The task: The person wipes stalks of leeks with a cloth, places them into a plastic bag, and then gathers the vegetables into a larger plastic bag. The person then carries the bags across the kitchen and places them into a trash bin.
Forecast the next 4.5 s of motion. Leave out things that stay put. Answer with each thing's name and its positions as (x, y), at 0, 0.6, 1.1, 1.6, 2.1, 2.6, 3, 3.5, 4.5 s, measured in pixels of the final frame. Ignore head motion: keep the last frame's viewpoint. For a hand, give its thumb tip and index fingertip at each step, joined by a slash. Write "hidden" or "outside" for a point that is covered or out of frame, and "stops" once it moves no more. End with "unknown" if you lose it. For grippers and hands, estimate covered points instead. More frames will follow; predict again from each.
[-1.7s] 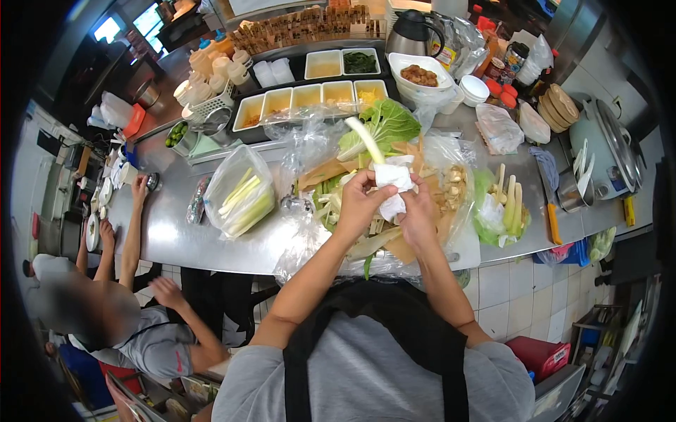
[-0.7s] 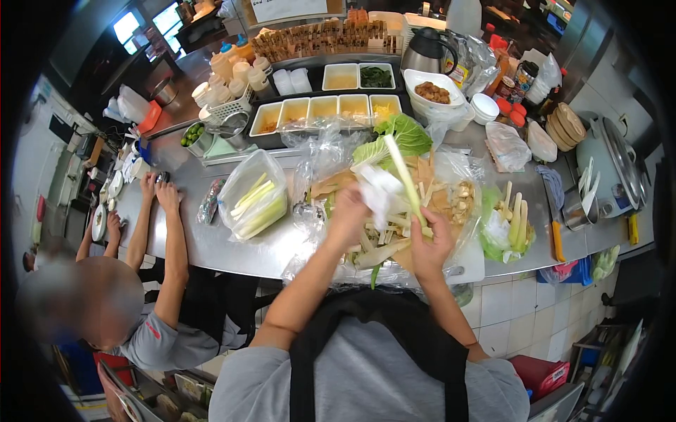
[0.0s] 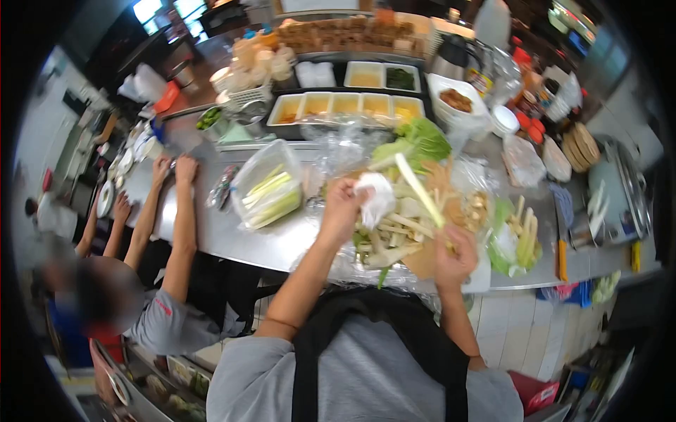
white wiping cloth: (375, 197) hidden hidden (305, 211) (369, 220) (427, 228) (391, 215) (384, 226) (416, 227)
pale leek stalk: (423, 194) (257, 187) hidden hidden hidden hidden hidden hidden hidden
split leek stalk: (526, 232) hidden hidden (534, 233) (470, 203) (451, 210) (449, 201) (483, 208) (458, 202)
left hand: (365, 187)/(361, 184) (229, 202)/(227, 201) (232, 184)/(244, 183) (322, 203)/(324, 201) (443, 231)/(456, 216) (428, 208)/(434, 202) (383, 183)/(386, 184) (398, 192)/(398, 184) (434, 189)/(433, 190)
right hand: (442, 232)/(448, 227) (270, 184)/(270, 180) (518, 213)/(521, 210) (526, 253)/(529, 255) (498, 239)/(490, 240) (451, 216)/(456, 203) (479, 210)/(479, 204) (509, 219)/(510, 215) (458, 200)/(466, 187)

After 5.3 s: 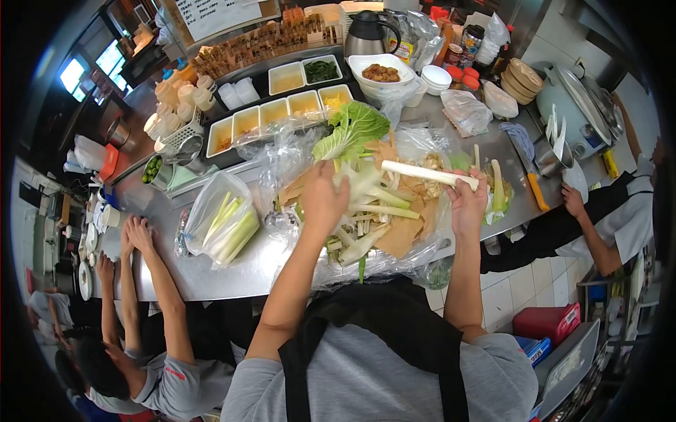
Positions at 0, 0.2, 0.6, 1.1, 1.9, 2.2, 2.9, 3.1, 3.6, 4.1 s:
white wiping cloth: (370, 219) (368, 221) (366, 226) (365, 232) (365, 203) (351, 227) hidden hidden hidden hidden
split leek stalk: (428, 174) (425, 178) (428, 167) (411, 161) (397, 154) (397, 148) (393, 153) (388, 163) (377, 162) (389, 170)
left hand: (343, 176)/(334, 160) (382, 187)/(379, 173) (391, 191)/(392, 186) (390, 193)/(395, 201) (376, 206)/(386, 180) (375, 197)/(381, 183) (369, 201)/(370, 193) (369, 204)/(366, 197) (351, 200)/(352, 203) (345, 193)/(342, 198)
right hand: (459, 180)/(469, 169) (452, 174)/(463, 162) (438, 154)/(444, 141) (411, 153)/(412, 139) (395, 142)/(399, 130) (393, 142)/(395, 128) (400, 153)/(396, 137) (396, 152)/(394, 136) (382, 152)/(383, 143) (396, 168)/(395, 150)

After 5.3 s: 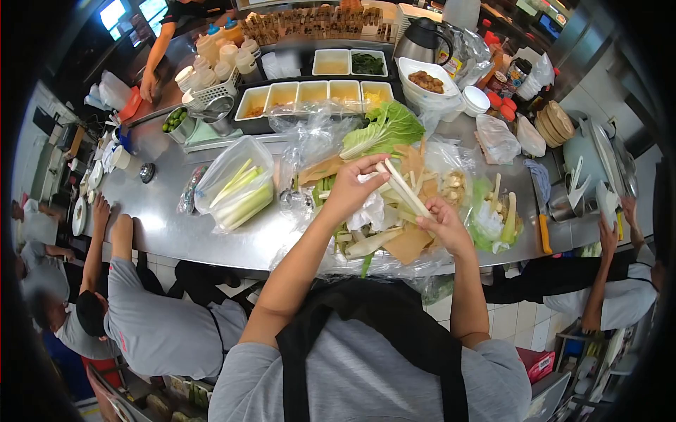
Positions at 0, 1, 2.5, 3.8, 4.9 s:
white wiping cloth: (369, 210) (362, 175) (139, 290) (165, 289) (209, 171)
split leek stalk: (404, 190) (375, 159) (362, 171) (245, 149) (315, 170)
left hand: (390, 178)/(389, 156) (361, 182)/(351, 163) (134, 290)/(135, 286) (168, 289)/(167, 285) (215, 178)/(218, 172)
right hand: (419, 219)/(422, 209) (373, 198)/(379, 194) (365, 212)/(368, 210) (263, 154)/(256, 148) (320, 204)/(324, 205)

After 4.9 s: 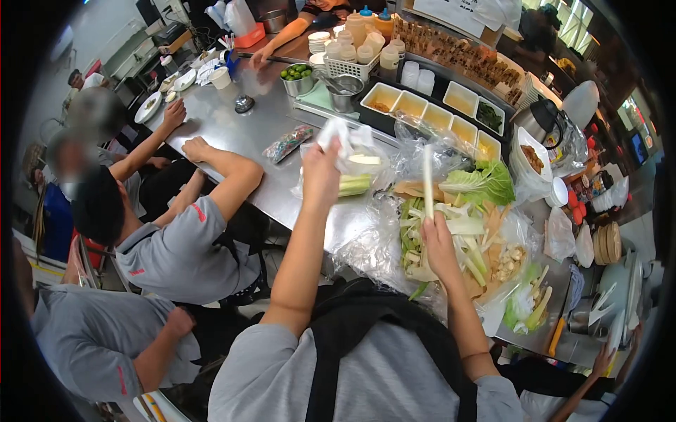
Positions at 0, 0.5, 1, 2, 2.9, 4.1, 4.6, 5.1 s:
white wiping cloth: (340, 137) (289, 158) (294, 152) hidden hidden hidden hidden (487, 241)
split leek stalk: (429, 188) (360, 147) (359, 163) hidden hidden hidden hidden hidden
thick pale green leek stalk: (540, 307) (540, 307) (540, 307) (546, 309) (539, 296) (534, 268) (525, 253) (521, 248)
clear plastic bag of leeks: (354, 169) (337, 169) (341, 169) (346, 166) stops
left hand: (344, 146)/(347, 143) (304, 161)/(288, 155) (306, 153)/(307, 149) (362, 178)/(371, 173) (515, 275)/(526, 268) (513, 263)/(514, 253) (507, 246)/(505, 243) (493, 223)/(490, 222)
right hand: (426, 219)/(424, 222) (391, 154)/(389, 148) (383, 152)/(383, 143) (534, 326)/(537, 327) (542, 301)/(541, 294) (526, 272)/(541, 257) (518, 250)/(530, 236) (517, 245)/(529, 238)

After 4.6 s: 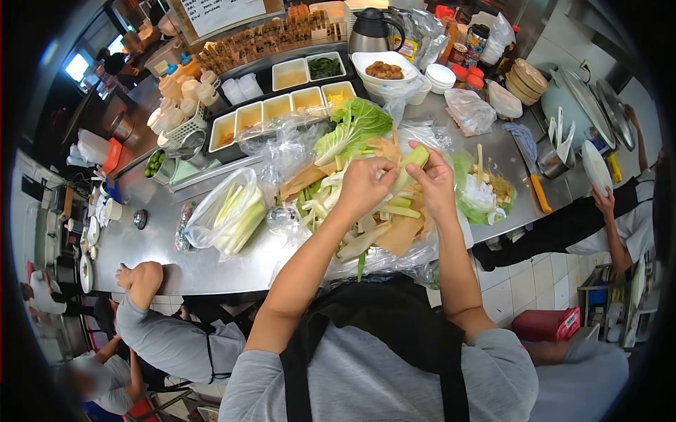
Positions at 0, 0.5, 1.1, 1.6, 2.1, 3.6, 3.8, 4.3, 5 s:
white wiping cloth: hidden (375, 182) (325, 177) (361, 185) (357, 187) (353, 195) (356, 195) (352, 195) (353, 214)
thick pale green leek stalk: (409, 169) (404, 167) (435, 172) (420, 169) (410, 166) (403, 169) (404, 169) (408, 167) (402, 161)
left hand: (396, 172)/(393, 170) (366, 162)/(365, 163) (312, 159)/(311, 157) (377, 182)/(374, 173) (368, 188)/(371, 176) (369, 195)/(368, 188) (368, 194)/(367, 189) (367, 190)/(368, 187) (362, 195)/(369, 196)
right hand: (408, 167)/(413, 144) (408, 162)/(415, 145) (466, 178)/(472, 170) (448, 169)/(456, 156) (438, 164)/(444, 149) (430, 157)/(434, 142) (430, 158)/(435, 144) (436, 155)/(440, 141) (440, 160)/(444, 152)

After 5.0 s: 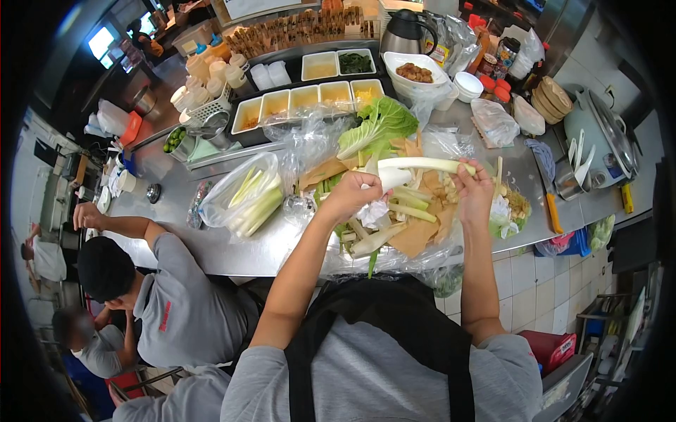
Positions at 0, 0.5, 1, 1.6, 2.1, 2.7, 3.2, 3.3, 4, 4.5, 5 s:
white wiping cloth: (372, 211) (330, 240) (359, 183) (371, 176) (356, 186) (326, 193) (341, 190) (338, 189) (366, 189) (345, 187) (334, 179)
thick pale green leek stalk: (426, 164) (429, 147) (386, 145) (417, 122) (345, 142) (359, 157) (332, 163) (331, 161) (367, 177) (333, 179) (354, 167)
left hand: (383, 193)/(390, 194) (350, 180)/(340, 142) (342, 192)/(340, 155) (357, 187)/(357, 181) (357, 186)/(353, 181) (315, 187)/(315, 184) (348, 190)/(345, 188) (344, 187)/(344, 184) (369, 186)/(367, 186) (352, 181)/(351, 178) (333, 184)/(328, 179)
right hand: (462, 167)/(467, 160) (452, 169)/(443, 169) (402, 171)/(387, 173) (427, 160)/(415, 148) (378, 176)/(375, 168) (380, 188)/(370, 185) (358, 193)/(357, 186) (357, 197)/(355, 189) (386, 208)/(393, 190) (362, 207)/(364, 181) (376, 200)/(372, 186)

